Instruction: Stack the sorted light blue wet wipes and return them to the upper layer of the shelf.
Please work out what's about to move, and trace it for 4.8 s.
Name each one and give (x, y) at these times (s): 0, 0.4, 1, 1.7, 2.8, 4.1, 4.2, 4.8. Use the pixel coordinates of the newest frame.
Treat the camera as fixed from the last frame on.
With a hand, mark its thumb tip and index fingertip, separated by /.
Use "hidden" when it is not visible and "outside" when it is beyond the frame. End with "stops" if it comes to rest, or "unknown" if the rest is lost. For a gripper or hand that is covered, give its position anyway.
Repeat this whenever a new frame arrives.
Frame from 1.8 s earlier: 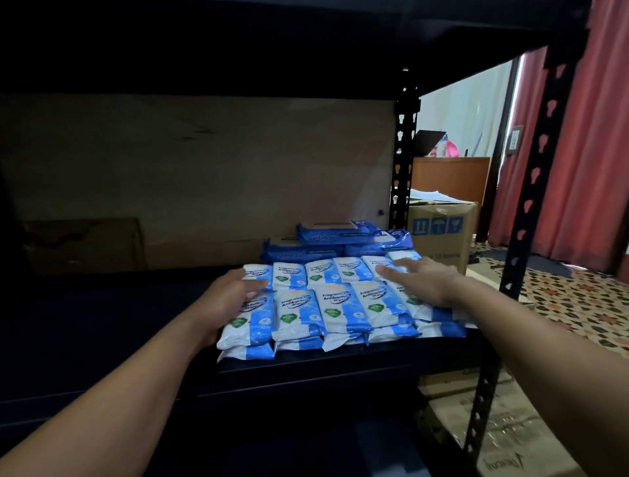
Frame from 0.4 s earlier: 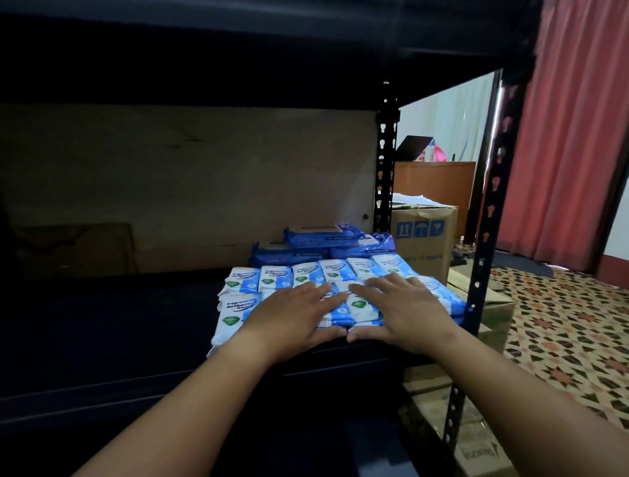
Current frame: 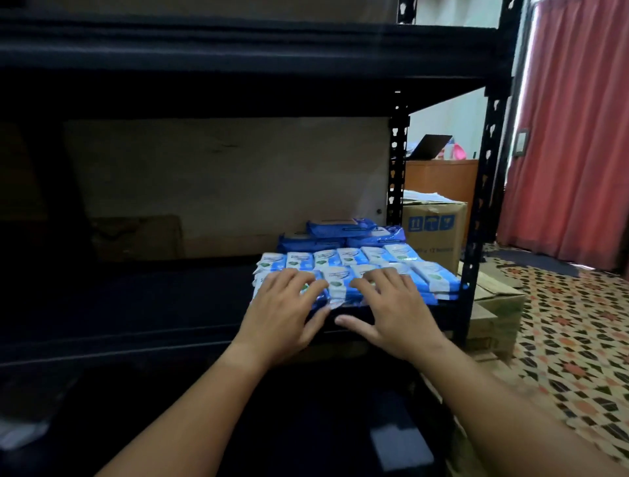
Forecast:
light blue wet wipes stack: hidden outside outside outside outside outside outside (123, 321)
light blue wet wipes pack: hidden outside outside outside outside outside (135, 469) (111, 280)
left hand: (326, 308)/(321, 285) (201, 430)/(196, 414) outside outside outside outside (119, 450)/(109, 454) (78, 264)/(90, 275)
right hand: (340, 313)/(358, 286) (217, 413)/(225, 399) outside outside outside (202, 472)/outside (199, 443)/(191, 451) (177, 256)/(178, 276)

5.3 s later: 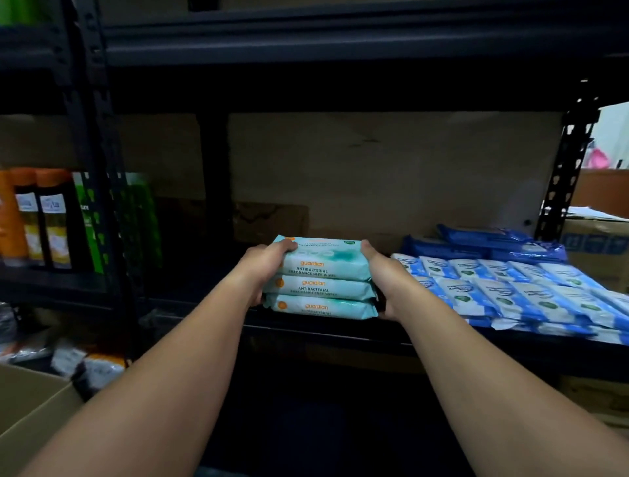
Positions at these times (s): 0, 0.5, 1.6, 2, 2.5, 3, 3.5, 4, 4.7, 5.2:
light blue wet wipes stack: (320, 288) (314, 287) (330, 255) (328, 255) (331, 261) stops
light blue wet wipes pack: (321, 257) (316, 256) (332, 236) (330, 236) (329, 242) stops
light blue wet wipes two-pack stack: outside outside outside outside outside outside outside outside (204, 315) (213, 285)
left hand: (298, 241)/(295, 256) (310, 308)/(285, 247) (319, 271)/(309, 231) (315, 275)/(302, 226) (212, 392)/(211, 389) outside outside (215, 462)/(197, 476) (204, 268)/(194, 287) (207, 261)/(176, 234)
right hand: (358, 234)/(353, 266) (324, 304)/(345, 247) (344, 268)/(355, 228) (347, 276)/(353, 226) (255, 402)/(261, 390) outside outside outside (261, 284)/(253, 308) (242, 267)/(277, 250)

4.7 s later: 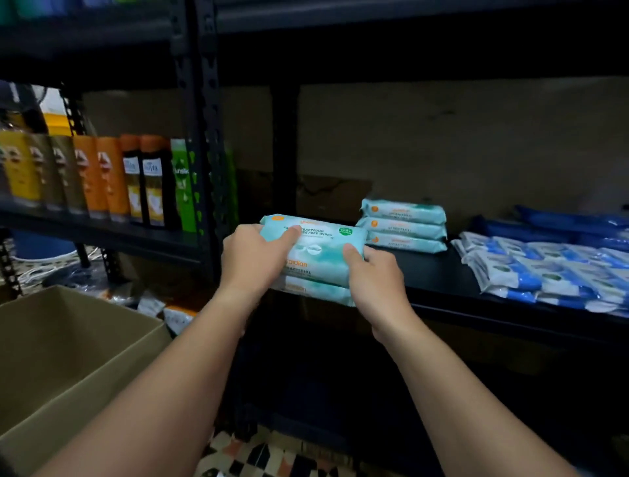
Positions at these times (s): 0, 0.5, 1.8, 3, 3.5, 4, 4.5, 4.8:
light blue wet wipes stack: (405, 231) (405, 231) (405, 231) (363, 209) (369, 207) (369, 202) (365, 198) (366, 197)
light blue wet wipes pack: (404, 210) (404, 210) (404, 210) (366, 197) (375, 197) stops
light blue wet wipes two-pack stack: (314, 258) (308, 239) (324, 216) (312, 211) (322, 210) (319, 211) (325, 213) (329, 214)
left hand: (296, 224)/(283, 242) (292, 221)/(262, 196) (311, 225)/(313, 195) (316, 224)/(306, 199) (316, 225)/(317, 198) (307, 217)/(312, 198) (320, 213)/(315, 203) (364, 201)/(347, 190)
right hand: (349, 242)/(340, 264) (326, 228)/(354, 216) (362, 202)/(382, 180) (364, 228)/(387, 207) (375, 227)/(394, 196) (372, 227)/(392, 185) (372, 210)/(399, 180) (395, 206)/(407, 197)

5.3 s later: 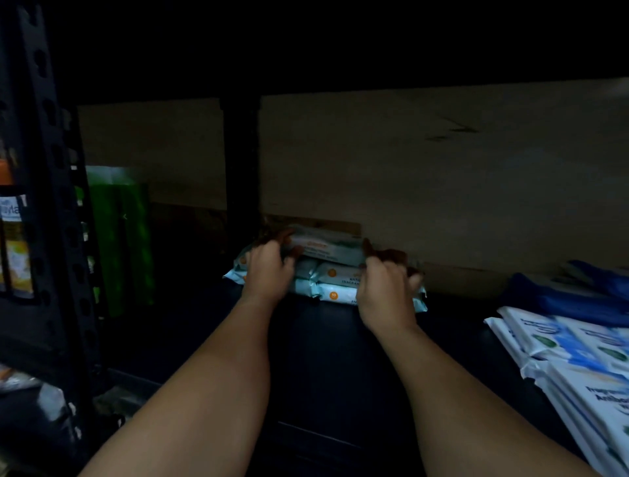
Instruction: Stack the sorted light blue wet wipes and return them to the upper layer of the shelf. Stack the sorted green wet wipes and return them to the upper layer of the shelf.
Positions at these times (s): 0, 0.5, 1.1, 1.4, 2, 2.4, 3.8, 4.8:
left hand: (295, 254)/(290, 237) (288, 260)/(291, 234) (292, 262)/(283, 248) (296, 303)/(301, 267) outside outside outside outside
right hand: (369, 273)/(365, 262) (355, 287)/(359, 254) (352, 286)/(363, 257) (333, 312)/(342, 279) outside outside outside outside

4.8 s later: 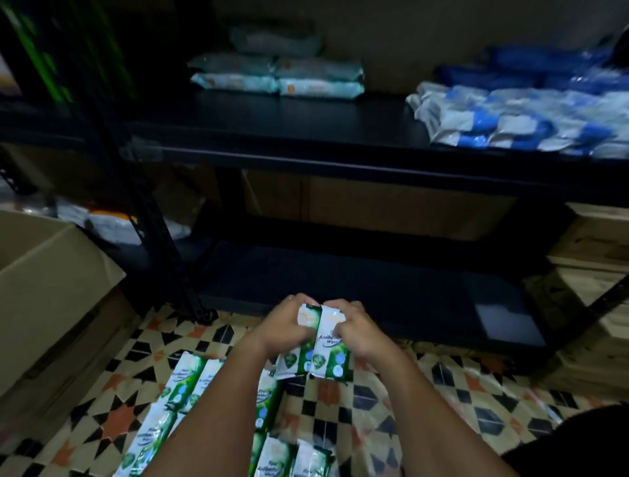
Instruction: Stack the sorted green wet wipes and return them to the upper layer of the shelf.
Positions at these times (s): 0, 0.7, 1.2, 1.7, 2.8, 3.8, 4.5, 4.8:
green wet wipes stack: (298, 342) (297, 133) (319, 120) (326, 122) (350, 98) stops
green wet wipes stack: (331, 344) (368, 118) (384, 107) (374, 115) (380, 94) (390, 101) stops
left hand: (312, 334)/(319, 308) (316, 76)/(314, 82) (333, 69)/(329, 77) (332, 63)/(328, 61) (356, 101)/(350, 90) (354, 83)/(351, 67) (243, 328)/(256, 318) (222, 396)/(240, 357)
right hand: (338, 329)/(324, 305) (374, 89)/(356, 73) (399, 81)/(374, 87) (379, 76)/(379, 68) (376, 118)/(384, 97) (387, 116)/(391, 87) (295, 314)/(295, 294) (266, 392)/(277, 369)

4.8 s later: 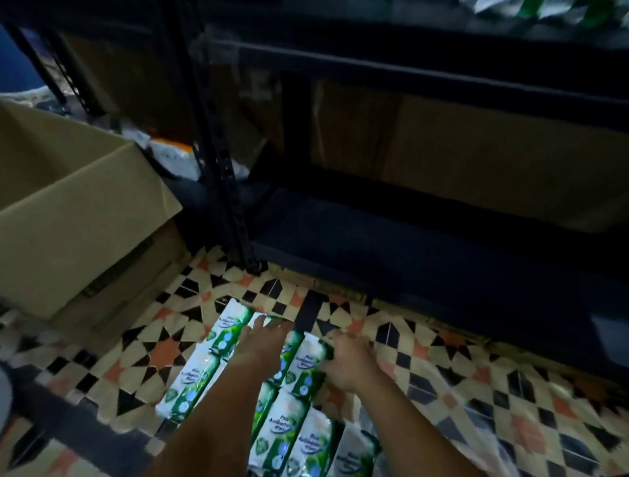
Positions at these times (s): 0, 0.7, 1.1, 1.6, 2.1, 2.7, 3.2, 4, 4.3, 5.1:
green wet wipes stack: (286, 356) (289, 358) (292, 355) (318, 296) (354, 78) outside outside outside outside outside
green wet wipes stack: (309, 366) (304, 368) (318, 358) (358, 304) (428, 81) outside outside outside outside outside
left hand: (268, 356)/(290, 318) (279, 357)/(293, 326) (294, 348)/(309, 318) (334, 284)/(335, 255) outside outside outside outside outside outside
right hand: (317, 362)/(329, 339) (303, 383)/(321, 332) (324, 340)/(328, 318) (361, 289)/(368, 256) (453, 16)/(463, 0) outside outside outside outside outside

